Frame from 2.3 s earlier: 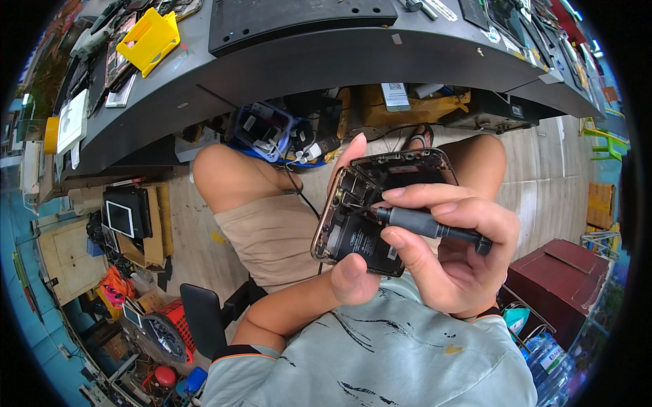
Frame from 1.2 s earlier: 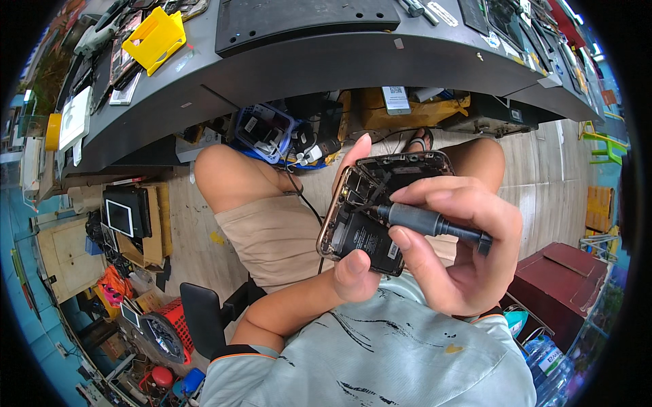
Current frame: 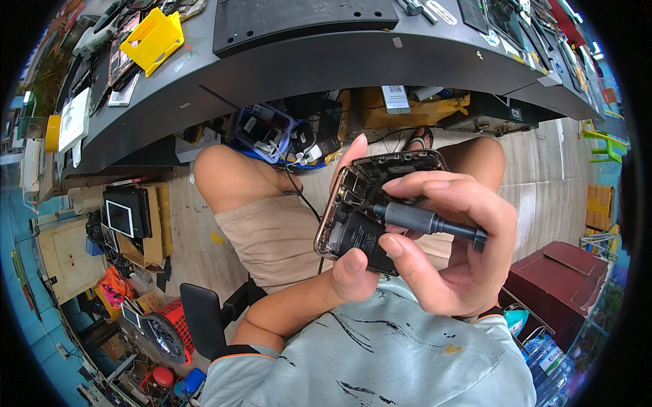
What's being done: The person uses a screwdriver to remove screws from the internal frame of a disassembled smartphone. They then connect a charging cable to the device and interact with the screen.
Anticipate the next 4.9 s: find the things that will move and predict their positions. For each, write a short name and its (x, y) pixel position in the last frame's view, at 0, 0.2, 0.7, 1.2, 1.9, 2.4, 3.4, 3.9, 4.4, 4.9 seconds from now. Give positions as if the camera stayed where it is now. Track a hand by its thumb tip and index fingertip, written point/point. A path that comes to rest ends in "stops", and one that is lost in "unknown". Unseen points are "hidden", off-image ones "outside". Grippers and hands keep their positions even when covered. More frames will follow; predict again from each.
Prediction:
opened smartphone: (367, 207) (367, 207) (367, 206) (368, 207) (366, 201) (347, 185) (347, 185) (341, 179) (340, 185) (337, 183)
grey precision screwdriver: (420, 221) (419, 217) (420, 217) (419, 213) (417, 204) (442, 226) (477, 227) (535, 160) hidden hidden
left hand: (357, 233)/(360, 137) (364, 246)/(358, 135) (362, 242)/(362, 138) (361, 229)/(360, 135) (343, 225)/(355, 129) (260, 178)/(331, 135) (256, 182)/(321, 132) (248, 178)/(307, 126) (254, 183)/(314, 135) (247, 189)/(310, 134)
right hand: (386, 235)/(436, 180) (398, 227)/(440, 180) (384, 227)/(433, 178) (396, 221)/(439, 174) (391, 214)/(437, 161) (411, 234)/(459, 200) (460, 236)/(503, 218) (522, 202)/(533, 185) (398, 6)/outside outside

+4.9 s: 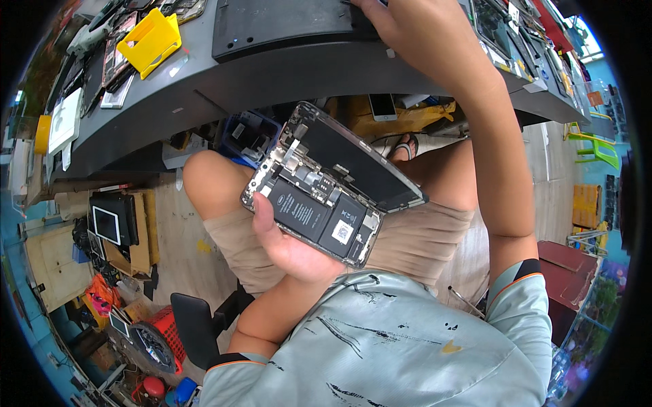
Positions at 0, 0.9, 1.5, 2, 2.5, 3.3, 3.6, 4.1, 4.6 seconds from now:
grey precision screwdriver: hidden (370, 173) (378, 181) (376, 184) (384, 182) (432, 239) (431, 233) stops
left hand: (241, 194)/(301, 141) (216, 231)/(300, 144) (218, 226)/(301, 144) (246, 218)/(288, 149) (215, 226)/(297, 151) (207, 200)/(271, 135) stops
right hand: outside (363, 237)/(352, 207) (364, 244)/(350, 211) (359, 250)/(347, 212) (365, 255)/(353, 211) (426, 248)/(461, 237) (422, 239)/(458, 230) (421, 240)/(455, 232) (418, 240)/(451, 231)

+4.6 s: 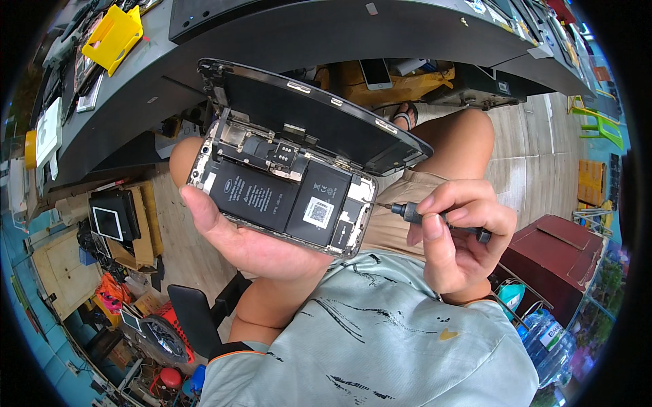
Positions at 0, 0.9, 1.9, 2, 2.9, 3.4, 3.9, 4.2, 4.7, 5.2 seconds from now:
opened smartphone: (302, 164) (304, 163) (305, 164) (307, 164) (313, 163) (312, 172) (310, 172) (311, 173) (315, 174) (315, 177)
grey precision screwdriver: (426, 215) (426, 214) (427, 214) (428, 210) (429, 208) (401, 214) (395, 210) (395, 211) (393, 212) (390, 214)
left hand: (178, 185)/(240, 108) (180, 183)/(243, 109) (180, 183)/(244, 108) (181, 184)/(246, 109) (191, 186)/(250, 107) (187, 212)/(293, 109) (189, 223)/(275, 109) (187, 221)/(276, 108) (192, 221)/(280, 112) (190, 219)/(284, 108)
right hand: (415, 221)/(453, 211) (415, 222)/(454, 211) (420, 217)/(456, 204) (422, 214)/(456, 198) (434, 208)/(462, 184) (383, 226)/(428, 200) (378, 222)/(416, 192) (380, 223)/(413, 194) (383, 219)/(407, 191) (379, 216)/(384, 175)

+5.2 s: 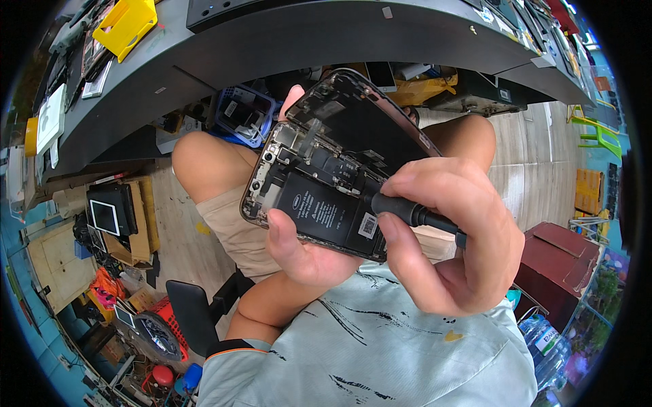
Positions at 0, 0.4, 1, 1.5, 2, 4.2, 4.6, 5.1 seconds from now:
opened smartphone: (337, 173) (342, 165) (341, 134) (335, 127) (297, 135) (320, 160) (317, 161) (322, 158)
grey precision screwdriver: (407, 212) (407, 211) hidden hidden hidden hidden (436, 207) (441, 206)
left hand: (204, 211)/(309, 104) (217, 209)/(295, 110) (324, 147)/(359, 97) (312, 153)/(336, 108) (247, 171)/(292, 120) (203, 160)/(282, 95) (207, 158)/(273, 100) (207, 156)/(283, 98)
right hand: (394, 214)/(406, 174) (372, 224)/(397, 175) (388, 201)/(411, 171) (386, 199)/(416, 171) (373, 215)/(418, 179) unknown

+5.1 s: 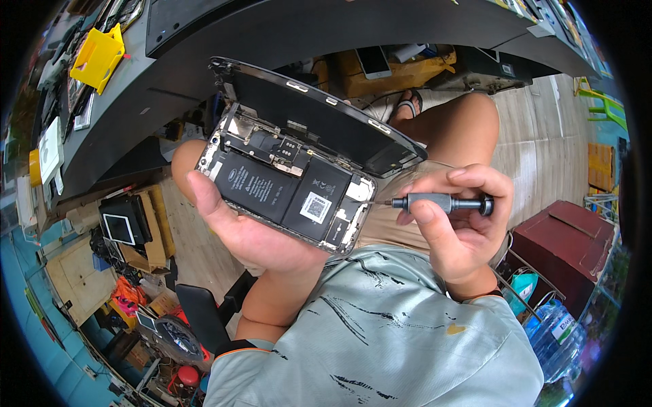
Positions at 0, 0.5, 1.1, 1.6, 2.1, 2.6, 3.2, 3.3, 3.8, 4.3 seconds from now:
opened smartphone: (303, 160) (322, 154) (316, 155) (317, 155) (326, 156) (325, 156) (329, 157) (330, 156) (326, 156) (332, 159)
grey precision screwdriver: (433, 202) (372, 246) (369, 245) (373, 256) (372, 248) (368, 243) (374, 240) (374, 244) (372, 264) (357, 265)
left hand: (188, 172)/(256, 103) (208, 172)/(289, 112) (203, 181)/(277, 115) (206, 181)/(277, 112) (213, 178)/(305, 112) (215, 176)/(305, 109) (224, 176)/(302, 118) (224, 177)/(301, 119) (222, 175)/(309, 118) (232, 167)/(319, 116)
right hand: (403, 213)/(451, 171) (344, 267)/(389, 224) (345, 258)/(386, 220) (344, 265)/(390, 234) (335, 269)/(382, 227) (339, 264)/(384, 222) (344, 266)/(391, 220) (340, 273)/(389, 226) (331, 294)/(378, 263) (334, 282)/(371, 265)

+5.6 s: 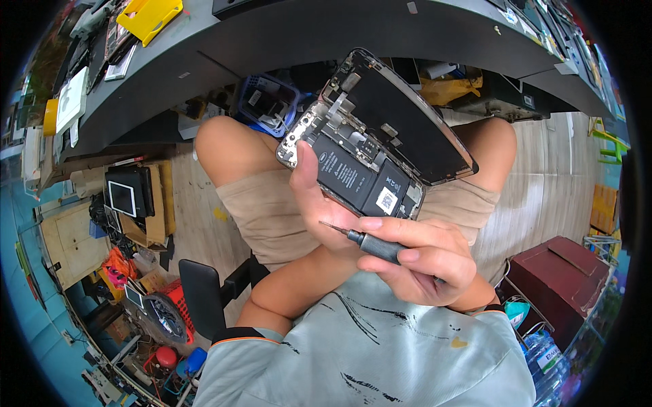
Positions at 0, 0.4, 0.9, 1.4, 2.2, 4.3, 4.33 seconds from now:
left hand: (276, 138)/(369, 103) (281, 140)/(371, 108) (281, 143)/(363, 116) (283, 136)/(372, 109) (280, 140)/(369, 111) (284, 148)/(369, 125) (284, 148)/(369, 123)

